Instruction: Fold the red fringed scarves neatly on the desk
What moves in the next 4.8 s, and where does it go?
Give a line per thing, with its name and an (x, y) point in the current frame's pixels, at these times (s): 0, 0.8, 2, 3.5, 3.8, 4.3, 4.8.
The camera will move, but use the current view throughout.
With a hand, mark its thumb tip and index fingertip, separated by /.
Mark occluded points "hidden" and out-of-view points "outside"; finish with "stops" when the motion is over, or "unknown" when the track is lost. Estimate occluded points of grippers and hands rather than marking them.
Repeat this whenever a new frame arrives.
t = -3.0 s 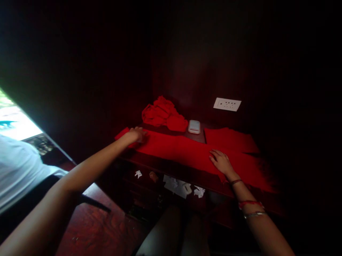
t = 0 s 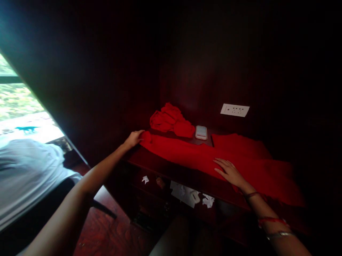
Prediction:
right hand: (216, 170)/(212, 161) (215, 173)/(210, 162) (218, 179)/(215, 165) (231, 156)/(229, 155) (239, 153)/(241, 156) unknown

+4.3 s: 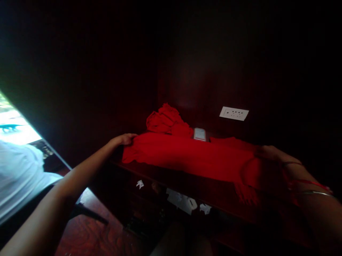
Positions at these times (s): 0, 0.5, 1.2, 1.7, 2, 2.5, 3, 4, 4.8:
long red fringed scarf: (195, 156) (196, 162) (197, 161) (201, 161) (199, 162) (198, 162) (196, 161) stops
left hand: (131, 142)/(138, 136) (131, 153)/(134, 144) (122, 150)/(126, 146) (138, 141)/(134, 138) (141, 130)/(142, 129) (152, 144)/(149, 139) (156, 145)/(151, 138) unknown

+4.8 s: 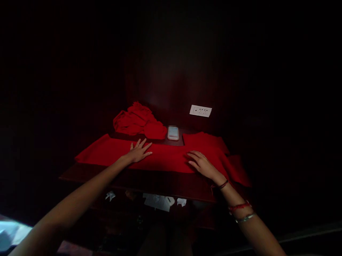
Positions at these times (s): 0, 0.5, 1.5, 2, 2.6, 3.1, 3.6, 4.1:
long red fringed scarf: (168, 158) (169, 158) (160, 160) (157, 159) (167, 157) (166, 160) stops
left hand: (147, 152)/(147, 143) (170, 157)/(170, 149) (153, 156)/(156, 148) (154, 156)/(156, 149) (158, 159)/(160, 151) (143, 153)/(142, 145) (132, 149)/(130, 143) unknown

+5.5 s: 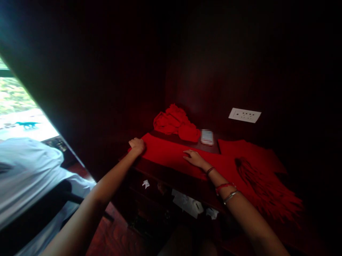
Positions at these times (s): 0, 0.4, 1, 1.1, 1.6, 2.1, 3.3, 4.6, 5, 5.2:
long red fringed scarf: (198, 164) (198, 163) (203, 169) (202, 169) (199, 157) (241, 171) (231, 73) (185, 144) (183, 150) (183, 151)
left hand: (143, 143)/(141, 143) (148, 142)/(146, 140) (186, 153)/(185, 144) (191, 158)/(189, 149) (174, 138)/(172, 135) (231, 192)/(232, 161) (211, 56)/(215, 50) (218, 145)/(219, 142) (235, 160)/(238, 159) (233, 153)/(232, 149)
right hand: (184, 157)/(182, 152) (190, 158)/(187, 156) (195, 144)/(192, 150) (193, 147)/(193, 151) (218, 132)/(220, 122) (284, 158)/(278, 144) outside (252, 162)/(261, 156) (261, 167)/(260, 162) (252, 157)/(253, 154)

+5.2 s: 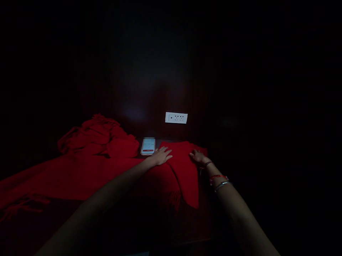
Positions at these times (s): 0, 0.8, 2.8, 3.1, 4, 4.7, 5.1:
long red fringed scarf: (118, 174) (122, 176) (91, 187) (96, 183) (98, 180) stops
left hand: (172, 158)/(172, 152) (178, 162)/(178, 158) (138, 163)/(140, 155) (140, 172)/(142, 164) (163, 168)/(167, 162) (168, 172)/(173, 165) (167, 174)/(173, 169)

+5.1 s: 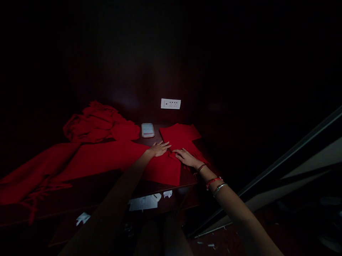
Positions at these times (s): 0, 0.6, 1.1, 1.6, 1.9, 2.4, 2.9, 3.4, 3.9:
long red fringed scarf: (112, 156) (112, 156) (112, 156) (112, 156) (112, 156) (112, 156) (108, 158) (119, 158) (125, 160)
left hand: (167, 150)/(171, 146) (165, 151)/(168, 145) (173, 153)/(177, 150) (170, 154)/(176, 151) (170, 154)/(177, 151) (171, 154)/(176, 151) (156, 150)/(155, 148) (150, 142)/(149, 133) (128, 157)/(128, 149)
right hand: (176, 157)/(172, 153) (184, 159)/(182, 152) (183, 162)/(182, 160) (183, 162)/(179, 163) (190, 162)/(185, 163) (192, 164)/(190, 165) (171, 153)/(172, 153) (193, 125)/(193, 127) (192, 142)/(193, 137)

